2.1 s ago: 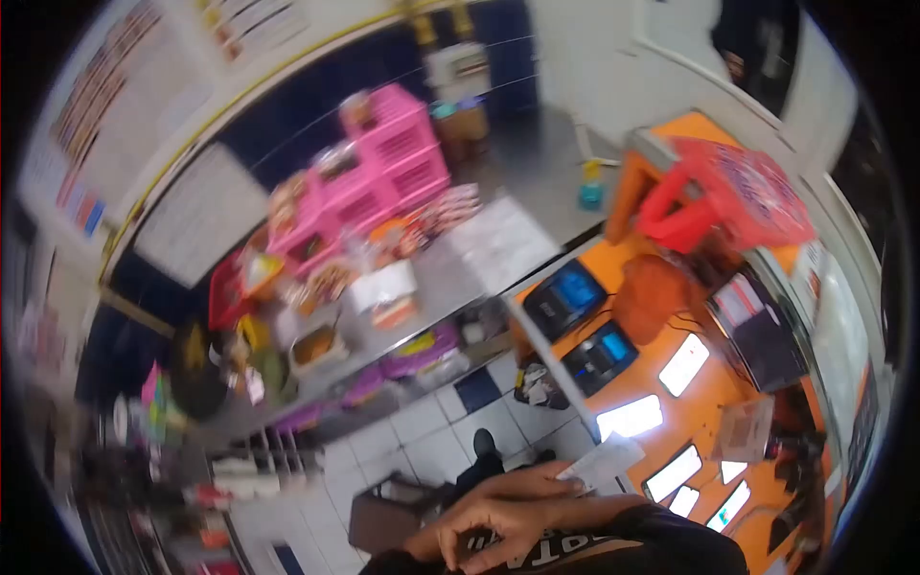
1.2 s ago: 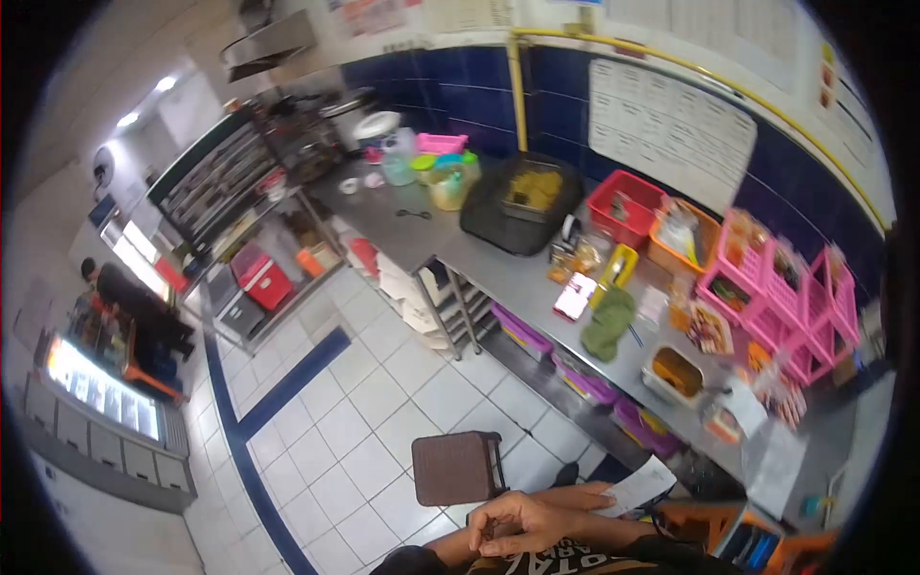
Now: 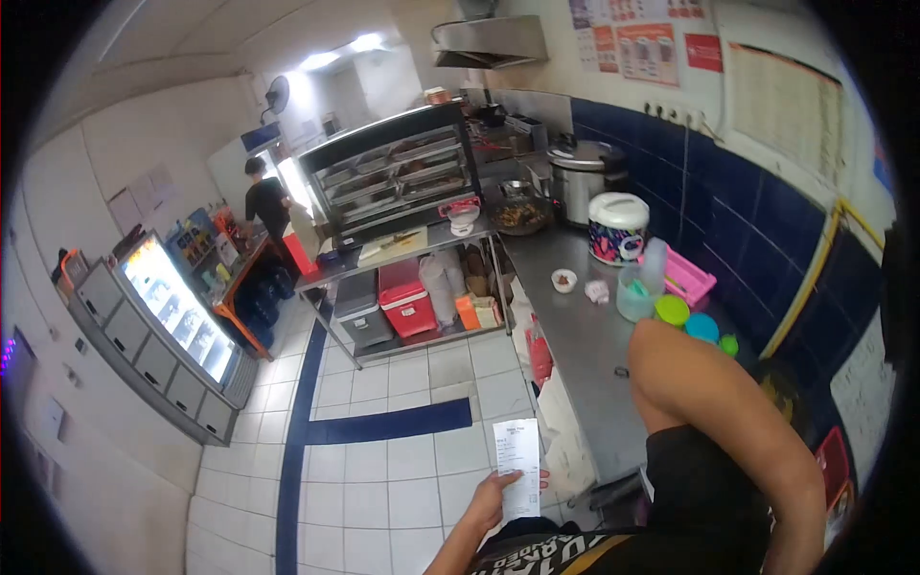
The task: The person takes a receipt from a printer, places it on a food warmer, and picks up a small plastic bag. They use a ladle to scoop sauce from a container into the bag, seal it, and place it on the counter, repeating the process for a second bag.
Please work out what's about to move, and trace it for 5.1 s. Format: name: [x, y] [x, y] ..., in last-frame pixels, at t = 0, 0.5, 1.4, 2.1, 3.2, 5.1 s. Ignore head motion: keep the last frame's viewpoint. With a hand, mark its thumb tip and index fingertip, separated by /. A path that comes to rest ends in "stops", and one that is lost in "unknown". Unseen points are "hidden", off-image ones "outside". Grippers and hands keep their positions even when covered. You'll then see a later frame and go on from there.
white paper receipt: [517, 466] [448, 318] [397, 174] [390, 128] stops
left hand: [521, 475]/[535, 468] [451, 322]/[462, 324] [399, 183]/[403, 185] [394, 130]/[397, 130] [399, 135]/[403, 135] [361, 160]/[366, 149]

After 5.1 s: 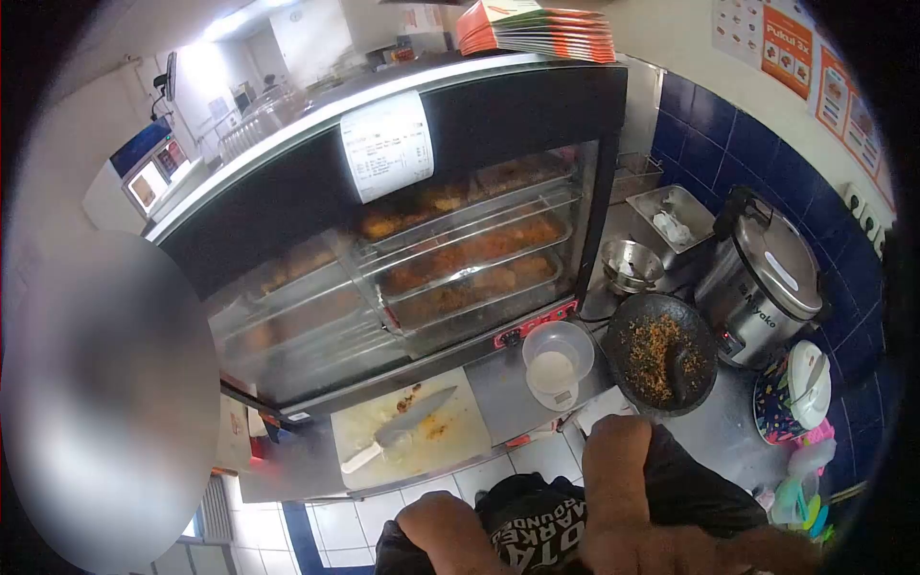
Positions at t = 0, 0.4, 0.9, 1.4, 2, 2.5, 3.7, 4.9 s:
left hand: outside [467, 539]/[483, 478] outside unknown

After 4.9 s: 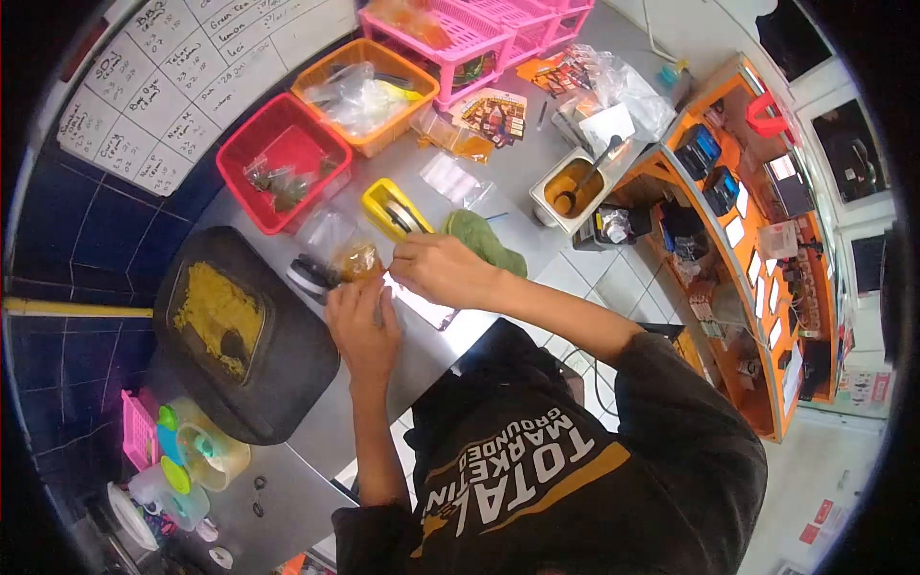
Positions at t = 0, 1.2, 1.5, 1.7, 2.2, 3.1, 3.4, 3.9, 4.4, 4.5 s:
small clear plastic bag: [454, 180] [454, 180] [447, 168] [443, 174] [459, 172] [456, 173] [454, 162] [544, 181] [631, 209] [651, 222]
left hand: [385, 293]/[377, 277] [398, 141]/[394, 138] [478, 186]/[465, 176] [481, 191]/[473, 187] [469, 159]/[466, 161] [456, 161]/[454, 160] [452, 162]/[450, 156] [548, 178]/[543, 191] [654, 210]/[646, 211] [670, 220]/[662, 233]
right hand: [401, 283]/[408, 276] [526, 124]/[518, 119] [484, 179]/[483, 175] [480, 180]/[479, 180] [480, 172]/[467, 164] [480, 168]/[474, 167] [480, 146]/[477, 137] [550, 182]/[545, 175] [673, 230]/[668, 215] [690, 238]/[685, 224]

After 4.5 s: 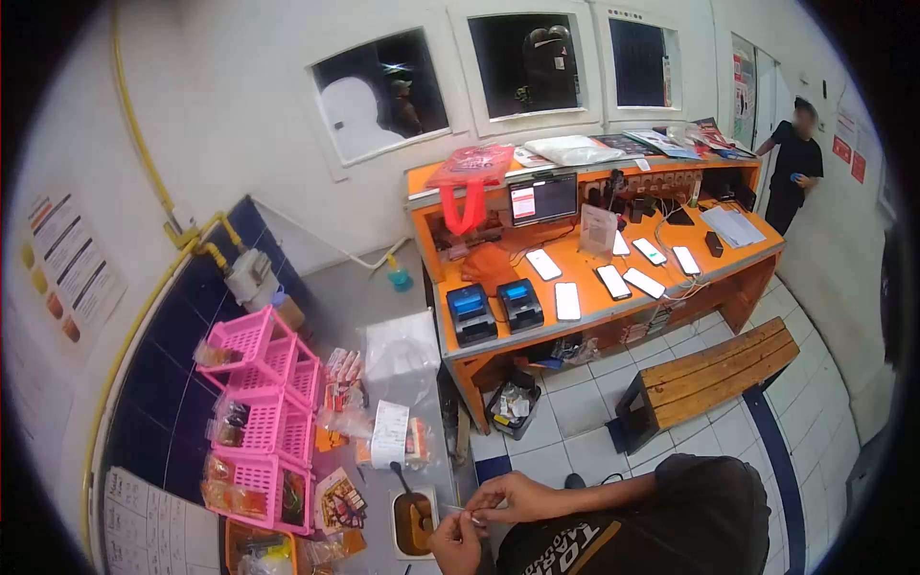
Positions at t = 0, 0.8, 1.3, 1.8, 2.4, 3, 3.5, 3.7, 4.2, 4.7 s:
small clear plastic bag: [461, 513] [585, 382] [559, 401] hidden hidden [549, 414] [547, 405] [547, 400] [530, 365] [481, 390]
left hand: [460, 514]/[470, 522] [588, 388]/[586, 400] [557, 410]/[556, 411] [543, 414]/[542, 413] [540, 410]/[544, 410] [542, 423]/[543, 427] [548, 412]/[542, 423] [547, 406]/[542, 417] [533, 381]/[528, 370] [480, 407]/[475, 403]
right hand: [481, 516]/[469, 509] [587, 387]/[582, 395] [560, 407]/[564, 417] [549, 417]/[548, 417] [548, 418]/[547, 422] [551, 415]/[554, 420] [554, 410]/[559, 410] [552, 406]/[558, 403] [541, 381]/[543, 371] [499, 393]/[498, 385]

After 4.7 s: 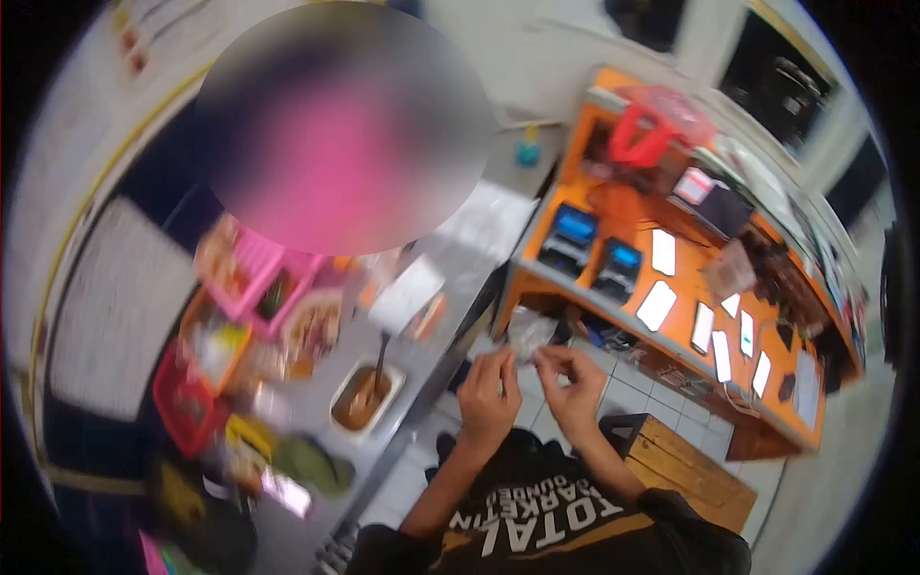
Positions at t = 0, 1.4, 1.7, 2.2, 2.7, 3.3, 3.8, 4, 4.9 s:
small clear plastic bag: [525, 349] [305, 521] [322, 501] [349, 468] [347, 478] [356, 480] [350, 472] [344, 461] [328, 416]
black-handled ladle: [379, 365] [379, 365] [379, 365] [379, 365] [377, 371] [374, 386] [378, 389] [377, 378] [345, 351]
left hand: [509, 361]/[509, 353] [294, 527]/[270, 539] [352, 491]/[306, 490] [359, 463]/[326, 456] [359, 469]/[336, 470] [363, 470]/[344, 471] [358, 464]/[339, 463] [352, 450]/[333, 449] [337, 401]/[314, 408]
right hand: [539, 360]/[545, 352] [291, 509]/[293, 500] [321, 461]/[322, 459] [374, 399]/[393, 398] [378, 354]/[387, 343] [383, 374]/[382, 373] [390, 354]/[388, 367] [397, 341]/[393, 353] [362, 311]/[360, 326]

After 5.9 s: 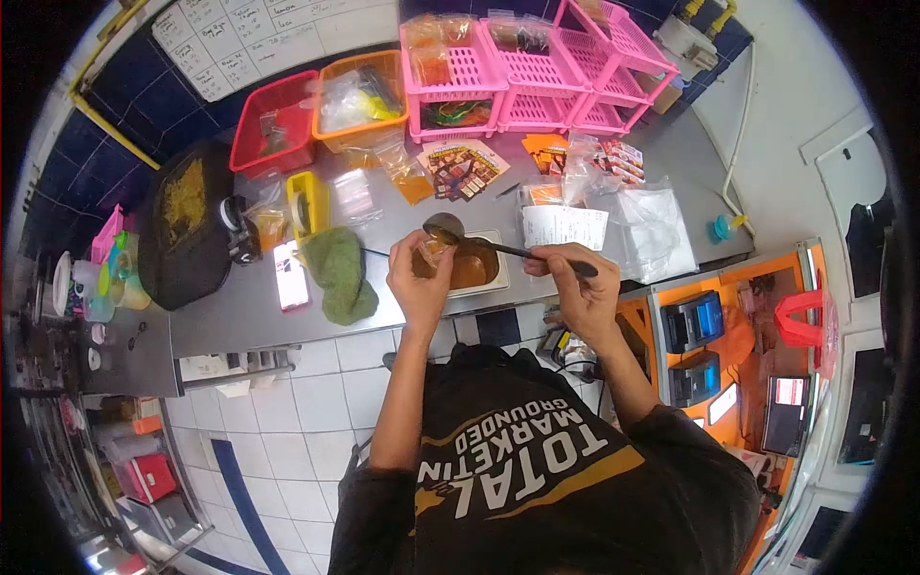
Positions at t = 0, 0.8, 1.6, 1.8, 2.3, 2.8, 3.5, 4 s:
small clear plastic bag: [431, 254] [434, 269] [491, 346] [516, 368] [549, 413] [638, 420] [689, 448] [707, 458]
left hand: [449, 247]/[425, 233] [451, 272]/[429, 261] [478, 331]/[484, 337] [515, 357]/[518, 358] [549, 408]/[550, 407] [627, 417]/[630, 411] [686, 446]/[683, 443] [690, 456]/[691, 453]
right hand: [549, 258]/[535, 251] [490, 271]/[499, 254] [503, 339]/[500, 338] [526, 363]/[518, 361] [558, 415]/[549, 412] [645, 427]/[652, 432] [699, 459]/[701, 453] [715, 474]/[715, 469]

